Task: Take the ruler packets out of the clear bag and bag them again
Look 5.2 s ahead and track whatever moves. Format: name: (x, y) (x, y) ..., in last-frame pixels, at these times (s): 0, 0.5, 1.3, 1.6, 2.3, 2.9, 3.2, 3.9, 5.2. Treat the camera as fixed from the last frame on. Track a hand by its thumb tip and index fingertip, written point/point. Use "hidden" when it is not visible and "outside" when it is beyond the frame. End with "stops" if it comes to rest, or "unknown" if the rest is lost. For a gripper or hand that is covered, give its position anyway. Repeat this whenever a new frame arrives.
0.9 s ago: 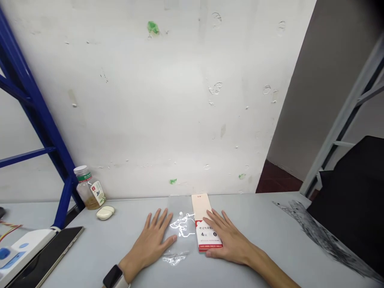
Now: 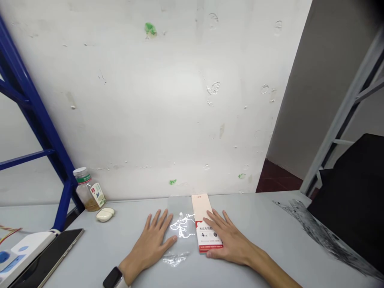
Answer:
red and cream ruler card: (205, 222) (205, 222) (208, 219) (202, 242) (195, 243) (196, 241) (196, 241) (200, 250) (192, 246)
clear plastic bag: (179, 229) (179, 229) (176, 242) (178, 249) (174, 252) (175, 249) (175, 250) (174, 250) (176, 253)
right hand: (207, 259)/(203, 219) (207, 259)/(202, 220) (215, 218)/(214, 202) (207, 239)/(205, 222) (202, 242)/(199, 224) (204, 241)/(201, 223) (206, 241)/(203, 222) (212, 248)/(206, 232) (202, 245)/(200, 227)

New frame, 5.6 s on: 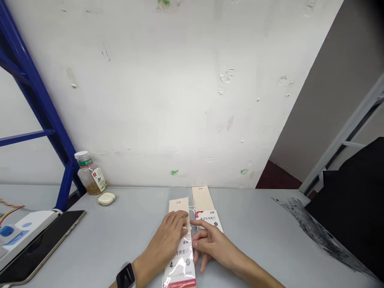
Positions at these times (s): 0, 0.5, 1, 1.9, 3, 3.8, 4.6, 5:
red and cream ruler card: (180, 242) (148, 215) (157, 208) stops
red and cream ruler card: (206, 213) (206, 213) (212, 212) (204, 236) (181, 241) (148, 214) (153, 213) (148, 216)
red and cream ruler card: hidden hidden (207, 210) (207, 210) (207, 210) (209, 215) (213, 214) (215, 213)
clear plastic bag: (179, 243) (147, 216) (141, 215) stops
clear plastic bag: hidden (177, 217) (177, 217) (180, 240) (180, 241) (147, 216) (152, 215) (147, 217)
left hand: (185, 228)/(192, 225) (151, 209)/(157, 209) (167, 217)/(173, 207) (179, 222)/(183, 223) (185, 228)/(190, 230) (139, 197)/(144, 195) (154, 202)/(155, 202) (176, 220)/(181, 217)
right hand: (191, 243)/(188, 223) (212, 219)/(211, 209) (217, 222)/(219, 216) (207, 229)/(204, 214) (190, 252)/(190, 229) (209, 216)/(207, 205) (215, 232)/(215, 216) (215, 214)/(218, 207)

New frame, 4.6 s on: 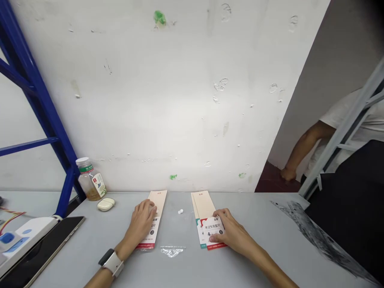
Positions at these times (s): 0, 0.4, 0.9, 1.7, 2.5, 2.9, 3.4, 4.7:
red and cream ruler card: (209, 218) (211, 217) (204, 235) (194, 238) (179, 241) (185, 233) (180, 229) (150, 220)
clear plastic bag: (176, 222) (176, 222) (175, 229) (174, 245) (179, 244) (184, 237) (181, 231) (149, 222)
left hand: (153, 207)/(154, 207) (175, 225)/(180, 222) (179, 225)/(182, 221) (178, 232)/(190, 231) (181, 239)/(195, 230) (178, 224)/(182, 216) (183, 231)/(185, 221) (145, 205)/(143, 201)
right hand: (214, 238)/(214, 221) (214, 219)/(216, 212) (206, 231)/(207, 214) (201, 233)/(199, 219) (192, 244)/(191, 223) (195, 240)/(197, 217) (195, 237)/(189, 222) (210, 223)/(207, 214)

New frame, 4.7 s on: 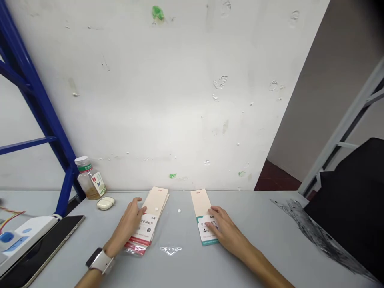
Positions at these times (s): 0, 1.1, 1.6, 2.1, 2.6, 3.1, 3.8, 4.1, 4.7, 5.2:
red and cream ruler card: (149, 218) (150, 220) (148, 220) (148, 220) (148, 220) (148, 220) (148, 220) (148, 220) (148, 220) (171, 223)
teal and cream ruler card: (205, 217) (210, 223) (213, 220) (210, 227) (205, 232) (197, 236) (189, 241) (189, 241) (186, 237) (193, 223)
clear plastic bag: (149, 221) (150, 221) (148, 222) (148, 222) (148, 222) (148, 222) (148, 222) (148, 222) (148, 222) (170, 225)
clear plastic bag: (175, 222) (175, 222) (175, 222) (176, 226) (184, 240) (186, 240) (187, 243) (187, 243) (185, 239) (193, 224)
left hand: (144, 204)/(142, 200) (158, 215)/(154, 204) (156, 213)/(154, 205) (180, 214)/(182, 217) (186, 222)/(187, 227) (188, 225)/(187, 232) (184, 218)/(186, 215) (192, 239)/(191, 219) (163, 206)/(162, 202) (168, 214)/(171, 212)
right hand: (210, 222)/(207, 212) (216, 232)/(217, 222) (213, 221)/(213, 205) (211, 220)/(207, 207) (209, 226)/(205, 212) (202, 234)/(199, 219) (197, 243)/(195, 226) (196, 238)/(192, 226) (196, 244)/(195, 216) (201, 226)/(200, 208)

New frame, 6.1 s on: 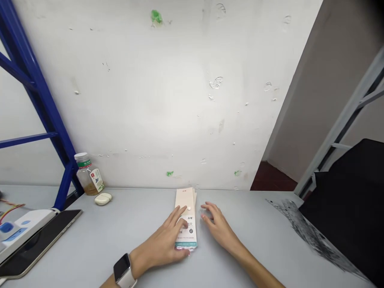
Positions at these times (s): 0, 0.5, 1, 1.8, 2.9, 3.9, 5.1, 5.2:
left hand: (187, 255)/(189, 233) (187, 249)/(186, 234) (180, 216)/(180, 208) unknown
right hand: (203, 214)/(200, 208) (202, 208)/(200, 202) (201, 201)/(199, 193) (199, 222)/(196, 202) (200, 220)/(199, 197) (199, 220)/(196, 202) (199, 219)/(196, 202) unknown

